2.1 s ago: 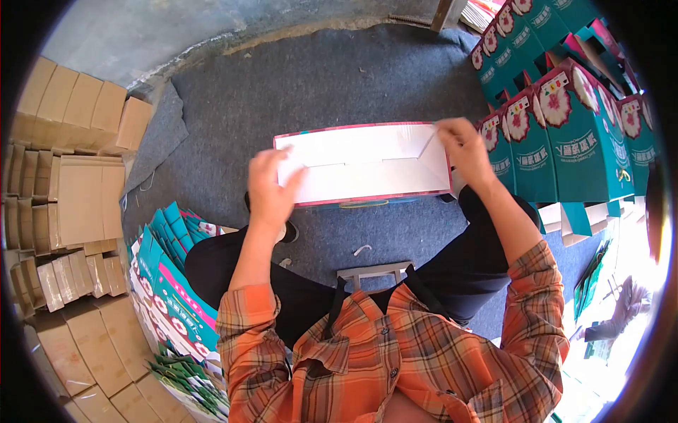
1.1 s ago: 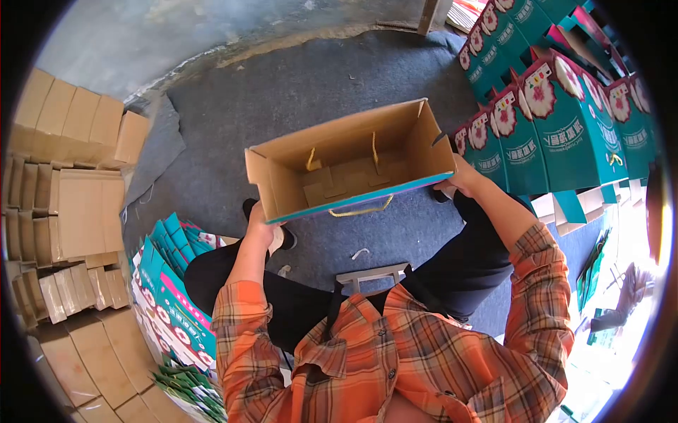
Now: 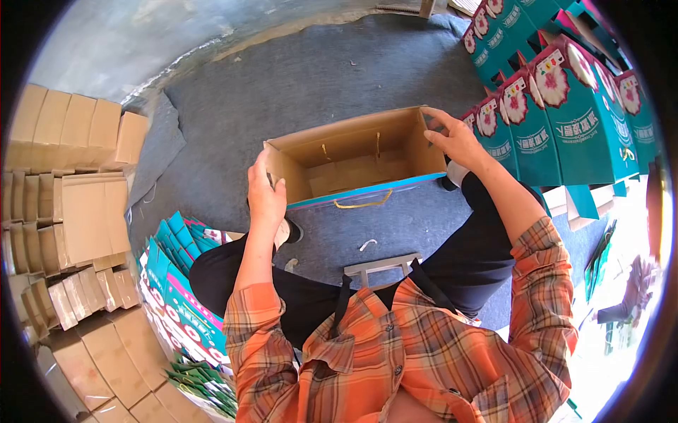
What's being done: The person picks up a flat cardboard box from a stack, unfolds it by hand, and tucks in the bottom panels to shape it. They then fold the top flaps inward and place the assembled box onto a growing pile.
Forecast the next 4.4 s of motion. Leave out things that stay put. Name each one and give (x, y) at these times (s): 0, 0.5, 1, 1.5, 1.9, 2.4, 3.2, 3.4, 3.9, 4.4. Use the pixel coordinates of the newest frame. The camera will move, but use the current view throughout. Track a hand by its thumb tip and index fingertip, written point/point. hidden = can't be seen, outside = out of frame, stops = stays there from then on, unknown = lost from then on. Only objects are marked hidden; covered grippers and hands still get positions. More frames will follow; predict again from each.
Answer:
left hand: (278, 178)/(266, 145) (290, 183)/(285, 141) (321, 207)/(306, 165) (318, 193)/(305, 165) (314, 173)/(306, 164) (329, 202)/(322, 164) (323, 202)/(328, 166) stops
right hand: (428, 131)/(424, 106) (419, 134)/(416, 109) (410, 147)/(405, 124) (419, 153)/(419, 131) (428, 157)/(419, 141) (426, 159)/(410, 139) (416, 177)/(402, 146) (417, 174)/(402, 147) (415, 186)/(400, 145) (410, 186)/(390, 155)

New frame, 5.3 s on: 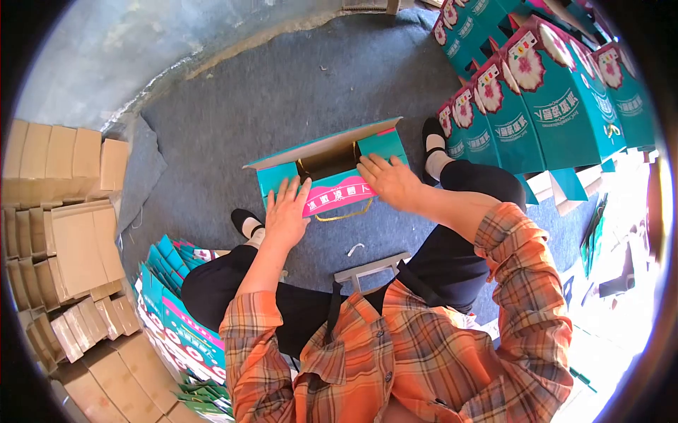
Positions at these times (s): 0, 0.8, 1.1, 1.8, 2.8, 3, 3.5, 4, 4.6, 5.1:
teal printed cardboard gift box: (333, 173) (324, 139) outside (600, 75) (595, 68) stops
teal printed cardboard gift box: (178, 326) (178, 326) (178, 326) (178, 326) (178, 326) (178, 326) (178, 326) (167, 339) (80, 292) (261, 132)
left hand: (306, 217)/(308, 177) (173, 183)/(167, 169) (172, 179)/(167, 167) (212, 166)/(212, 155) (236, 172)/(237, 165) (224, 176)/(225, 169) (182, 331)/(173, 334) (211, 354)/(212, 348) (130, 302)/(126, 290) (205, 247)/(202, 219)
right hand: (378, 180)/(361, 161) (354, 143)/(367, 121) outside unknown

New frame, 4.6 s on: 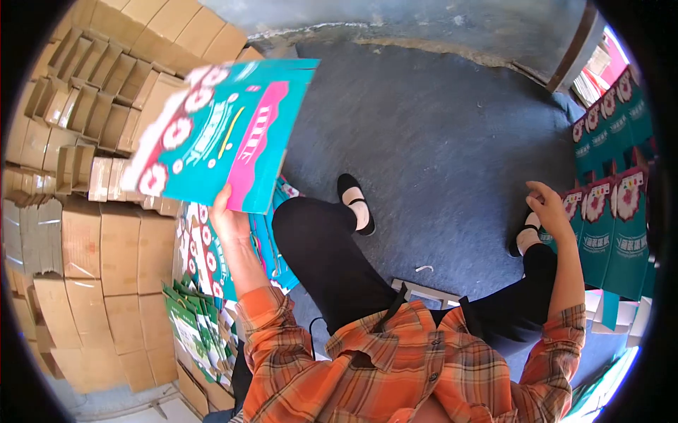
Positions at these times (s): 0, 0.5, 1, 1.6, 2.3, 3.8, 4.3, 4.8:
teal printed cardboard gift box: (217, 132) (450, 129) (460, 163) (478, 180) (471, 178) (471, 178) (472, 188) (472, 192)
left hand: (224, 183)/(224, 171) (360, 182)/(366, 160) (364, 124)/(366, 112) (401, 176)/(410, 156) (398, 166)/(388, 142) (413, 176)/(436, 165) (419, 163)/(416, 126) (432, 179)/(432, 150)
right hand: (530, 199)/(529, 183) (572, 160)/(563, 156) (556, 177)/(559, 170) (546, 179)/(573, 170) (545, 193)/(550, 163) (524, 178)/(533, 143) (530, 184)/(529, 167) (522, 193)/(518, 172)

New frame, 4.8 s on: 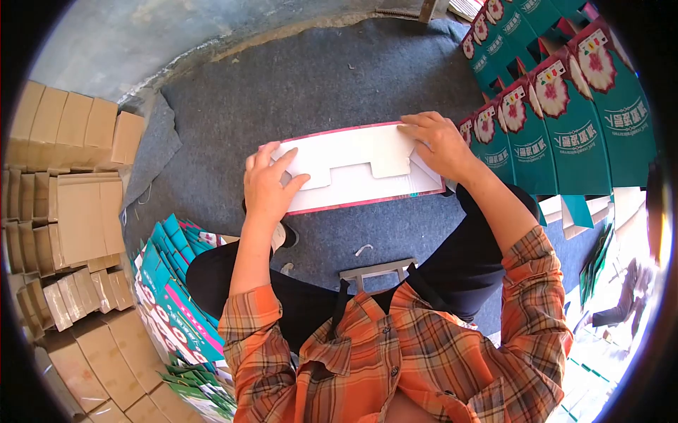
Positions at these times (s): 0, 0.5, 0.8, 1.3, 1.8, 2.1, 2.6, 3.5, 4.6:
teal printed cardboard gift box: (358, 169) (358, 174) (359, 176) (361, 219) (353, 159) (354, 174) (359, 185) stops
left hand: (308, 177)/(296, 148) (311, 177)/(294, 139) (307, 174)/(291, 145) (292, 189)/(293, 193) (271, 189)/(279, 191) (272, 189)/(282, 189) (281, 196)/(279, 190) (308, 229)/(284, 178) (309, 198)/(306, 194)
right hand: (418, 143)/(403, 123) (397, 164)/(390, 122) (397, 152)/(395, 124) (415, 167)/(421, 173) (434, 152)/(428, 161) (426, 170)/(425, 168) (434, 168)/(431, 173) (427, 185)/(423, 149) (428, 160)/(429, 170)

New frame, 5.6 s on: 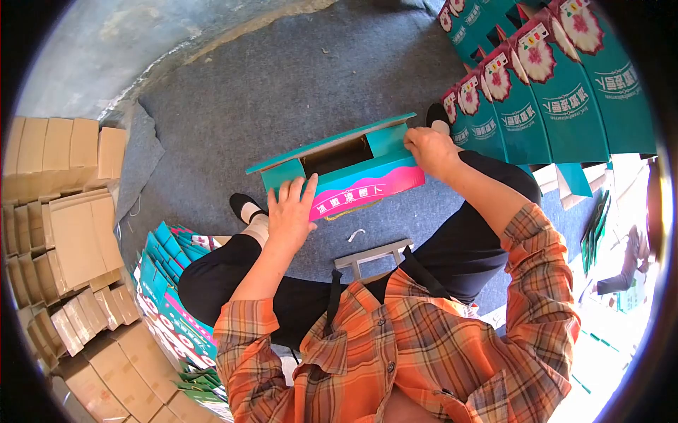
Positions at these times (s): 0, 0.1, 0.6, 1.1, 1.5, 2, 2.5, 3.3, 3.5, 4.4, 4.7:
teal printed cardboard gift box: (339, 172) (341, 170) (337, 170) (337, 170) (338, 168) (333, 157) (302, 88) hidden hidden hidden hidden
left hand: (312, 218)/(317, 174) (311, 217)/(316, 172) (308, 214)/(313, 173) (317, 213)/(312, 170) (318, 213)/(312, 168) (317, 189)/(292, 140) (135, 181)/(117, 175) (201, 149)/(176, 133) (207, 150)/(182, 132) (215, 161)/(192, 136) (215, 165)/(197, 142)
right hand: (409, 142)/(411, 141) (402, 165)/(410, 149) (407, 183)/(396, 150) (405, 190)/(390, 145) (399, 192)/(379, 157) (379, 183)/(366, 155) (354, 109)/(372, 93) unknown

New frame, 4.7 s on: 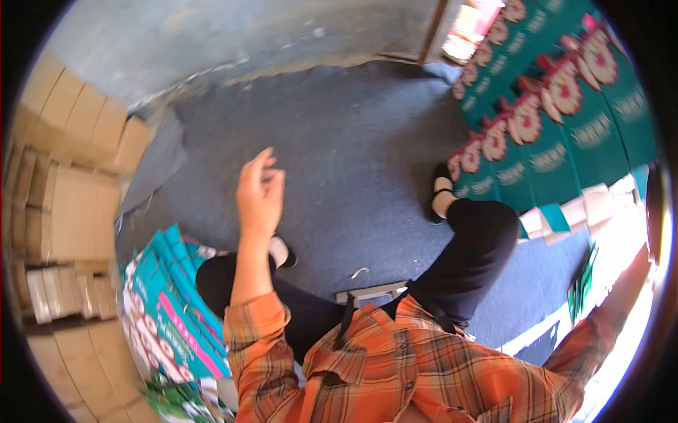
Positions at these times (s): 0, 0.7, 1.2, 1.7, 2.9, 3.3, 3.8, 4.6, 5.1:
teal printed cardboard gift box: (169, 323) (169, 323) (168, 328) (171, 320) (112, 192) (342, 93) (372, 150) (375, 166) (377, 168)
left hand: (279, 171)/(270, 147) (164, 290)/(155, 288) (210, 364)/(215, 362) (227, 342)/(230, 340) (125, 253)/(114, 250) (241, 182)/(229, 165) (308, 206)/(305, 190) (304, 187)/(298, 166) (306, 206)/(273, 158)

